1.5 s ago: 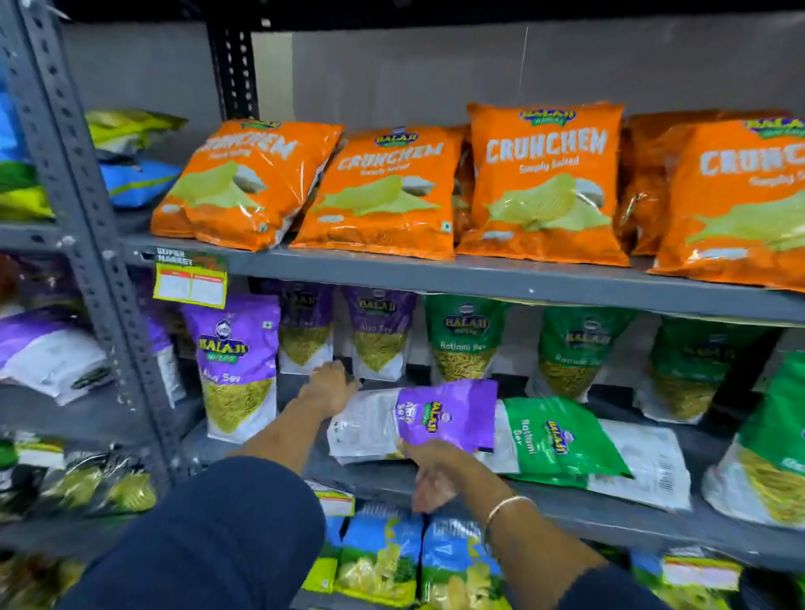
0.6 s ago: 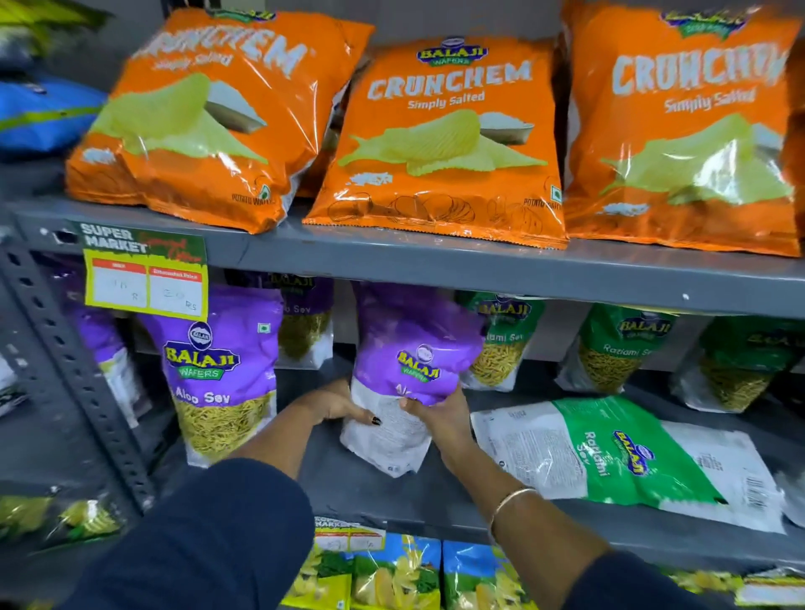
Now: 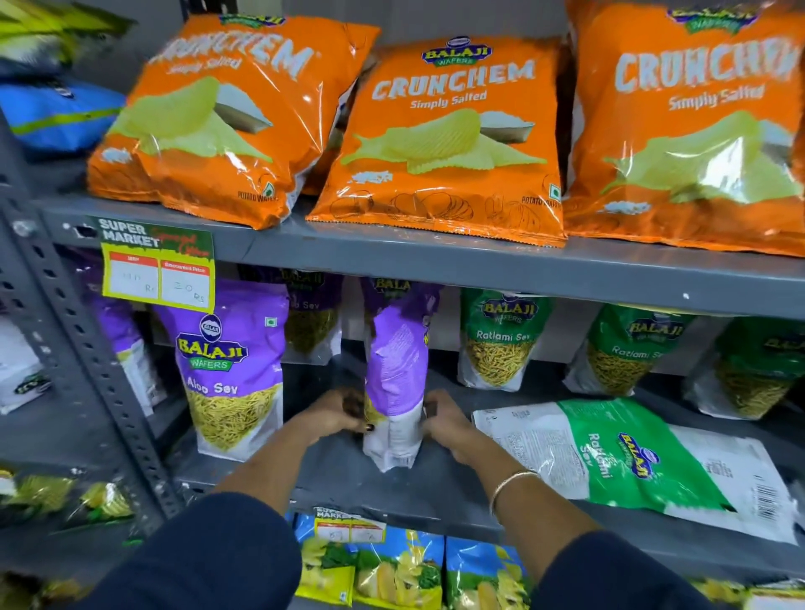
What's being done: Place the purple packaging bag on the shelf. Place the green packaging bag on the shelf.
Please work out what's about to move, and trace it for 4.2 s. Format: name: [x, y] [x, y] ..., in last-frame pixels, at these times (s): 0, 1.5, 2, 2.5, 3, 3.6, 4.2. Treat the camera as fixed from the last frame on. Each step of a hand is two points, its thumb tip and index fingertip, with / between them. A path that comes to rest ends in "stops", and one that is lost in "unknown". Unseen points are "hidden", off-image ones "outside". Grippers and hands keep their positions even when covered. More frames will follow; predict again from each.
green Ratlami Sev bag: [594, 455] [584, 458] [559, 403] [533, 421] [540, 424] [541, 417] [540, 416]
green Ratlami Sev bag: [727, 480] [727, 480] [727, 480] [727, 480] [727, 480] [727, 480] [698, 467]
left hand: [371, 440]/[372, 408] [528, 414]/[508, 387] [529, 451]/[496, 405] [492, 472]/[491, 435] [501, 471]/[489, 422] [516, 465]/[481, 428] [660, 456]/[620, 472]
right hand: [412, 430]/[422, 404] [555, 449]/[555, 480] [558, 437]/[569, 425] [572, 468]/[576, 447] [568, 493]/[564, 435] [580, 490]/[568, 437] [704, 426]/[699, 429]

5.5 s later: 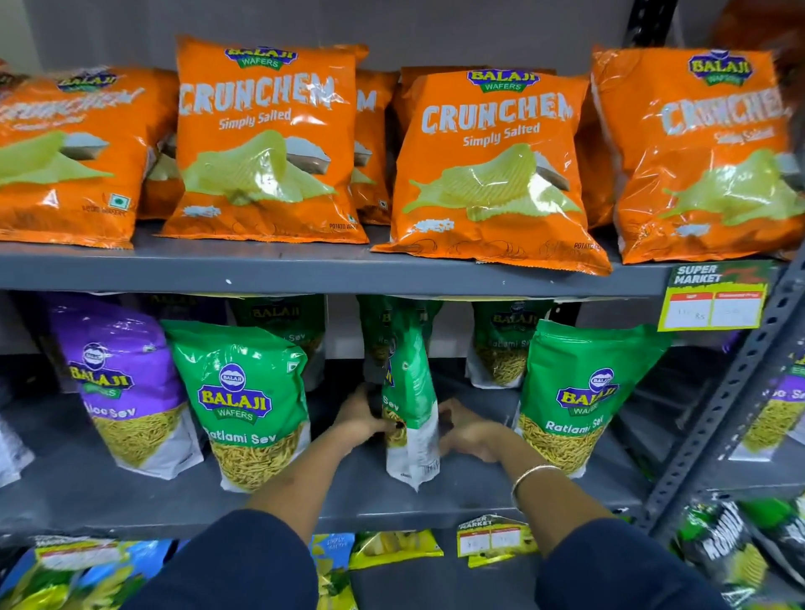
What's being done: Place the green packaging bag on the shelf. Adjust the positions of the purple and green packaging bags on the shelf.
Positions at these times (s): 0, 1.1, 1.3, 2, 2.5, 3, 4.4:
purple Aloo Sev bag: [126, 390] [126, 390] [126, 390] [126, 390] [126, 390] [126, 390] [90, 396]
green Ratlami Sev bag: [409, 396] [411, 393] [400, 400] [420, 400] [431, 400] stops
left hand: [394, 430]/[374, 393] [400, 451]/[375, 403] [388, 461]/[366, 407] [406, 466]/[376, 413] [297, 515]/[288, 548] [243, 464]/[233, 420] [61, 468]/[72, 424]
right hand: [436, 454]/[436, 417] [415, 457]/[437, 412] [405, 432]/[424, 398] [430, 456]/[446, 420] [357, 505]/[376, 505] [260, 475]/[297, 433] [84, 388]/[131, 365]

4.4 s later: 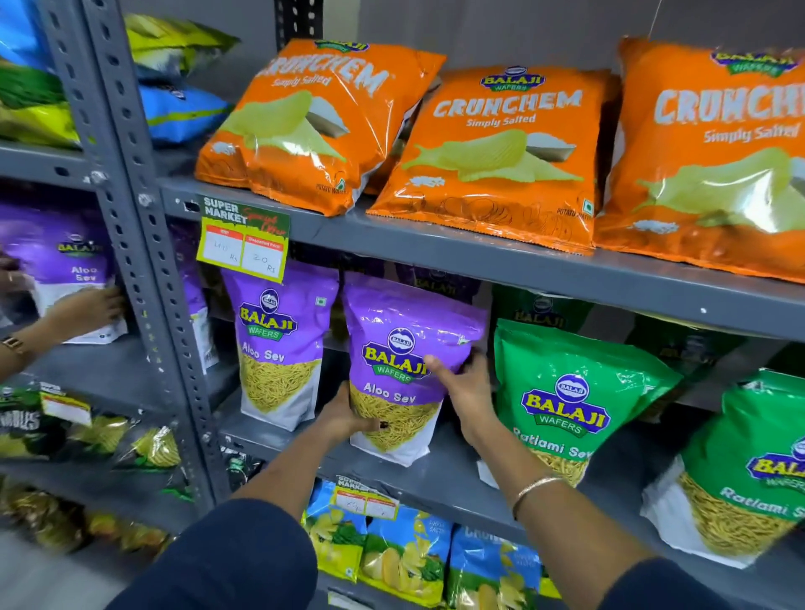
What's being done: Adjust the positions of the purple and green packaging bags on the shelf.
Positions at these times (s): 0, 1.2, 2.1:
green Ratlami Sev bag: [566, 413] [542, 416] [533, 409]
left hand: [390, 430]/[361, 385] [524, 486]/[488, 424] [611, 547]/[572, 538]
right hand: [422, 365]/[443, 349] [566, 403]/[603, 391] [760, 579]/[773, 572]

